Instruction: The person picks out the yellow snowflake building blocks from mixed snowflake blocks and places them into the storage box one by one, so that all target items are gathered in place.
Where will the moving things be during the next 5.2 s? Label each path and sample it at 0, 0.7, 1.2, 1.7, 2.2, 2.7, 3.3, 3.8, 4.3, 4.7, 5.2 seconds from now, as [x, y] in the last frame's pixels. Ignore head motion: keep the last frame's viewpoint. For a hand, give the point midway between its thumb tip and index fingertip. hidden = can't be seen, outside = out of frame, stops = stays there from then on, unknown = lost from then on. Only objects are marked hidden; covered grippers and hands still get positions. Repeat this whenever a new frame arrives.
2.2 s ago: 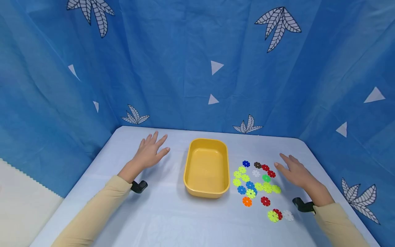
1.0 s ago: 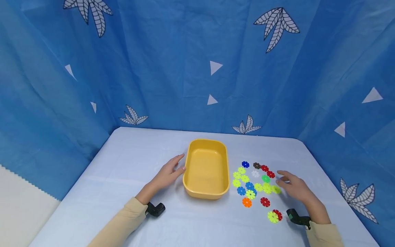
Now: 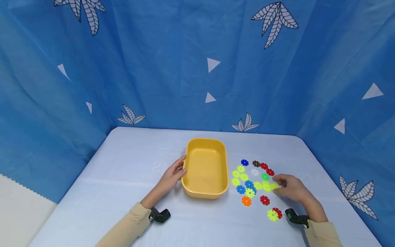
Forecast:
yellow snowflake block: [275, 187] [275, 187] [274, 185] [274, 186] [273, 181] [274, 178] [272, 177] [264, 175] [249, 168] [237, 166] [220, 165]
right hand: [275, 188] [276, 191] [276, 189] [276, 191] [274, 185] [275, 177] [273, 176] [265, 174] [250, 167] [238, 164] [221, 163]

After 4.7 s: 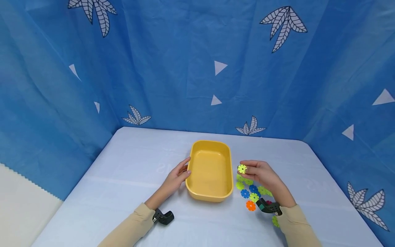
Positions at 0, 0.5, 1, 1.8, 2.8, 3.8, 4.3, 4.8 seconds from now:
yellow snowflake block: [242, 169] [225, 167] [209, 172] [199, 179] [195, 187] stops
right hand: [243, 167] [226, 166] [208, 171] [198, 181] [198, 181] [219, 164] [248, 159] [249, 163]

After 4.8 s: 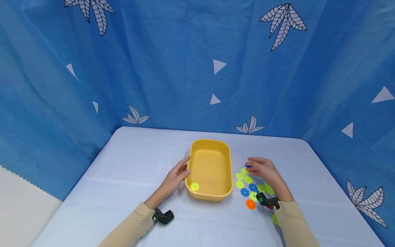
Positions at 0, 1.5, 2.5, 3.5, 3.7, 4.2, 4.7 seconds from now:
yellow snowflake block: [244, 172] [244, 172] [245, 171] [246, 167] [245, 166] [237, 167] [221, 161]
right hand: [249, 162] [246, 169] [243, 174] [245, 166] [244, 164] [237, 164] [221, 159]

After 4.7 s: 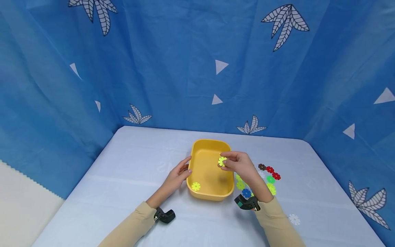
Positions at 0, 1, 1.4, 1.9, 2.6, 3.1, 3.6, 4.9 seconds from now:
yellow snowflake block: [222, 161] [201, 172] [204, 175] [204, 173] [196, 178] stops
right hand: [223, 159] [199, 171] [202, 174] [203, 173] [200, 174] [200, 174] [201, 170] [267, 169]

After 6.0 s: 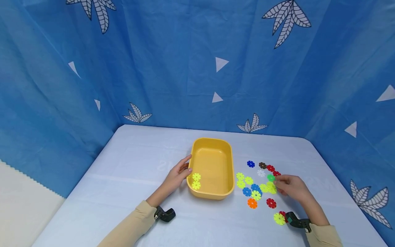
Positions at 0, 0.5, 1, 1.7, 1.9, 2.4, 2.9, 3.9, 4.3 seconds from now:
yellow snowflake block: [273, 189] [272, 187] [273, 182] [276, 180] [276, 181] [277, 181] [276, 179] [242, 164] [222, 165]
right hand: [277, 183] [272, 192] [275, 188] [276, 182] [276, 181] [276, 181] [275, 178] [242, 161] [222, 164]

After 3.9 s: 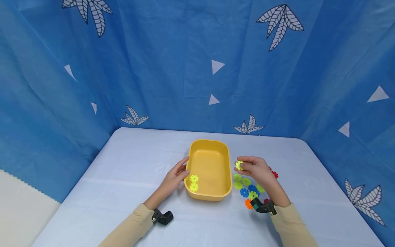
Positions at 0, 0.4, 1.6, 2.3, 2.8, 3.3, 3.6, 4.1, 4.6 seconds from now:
yellow snowflake block: [239, 165] [219, 166] [201, 176] [204, 181] [202, 190] stops
right hand: [239, 162] [219, 165] [198, 176] [200, 181] stops

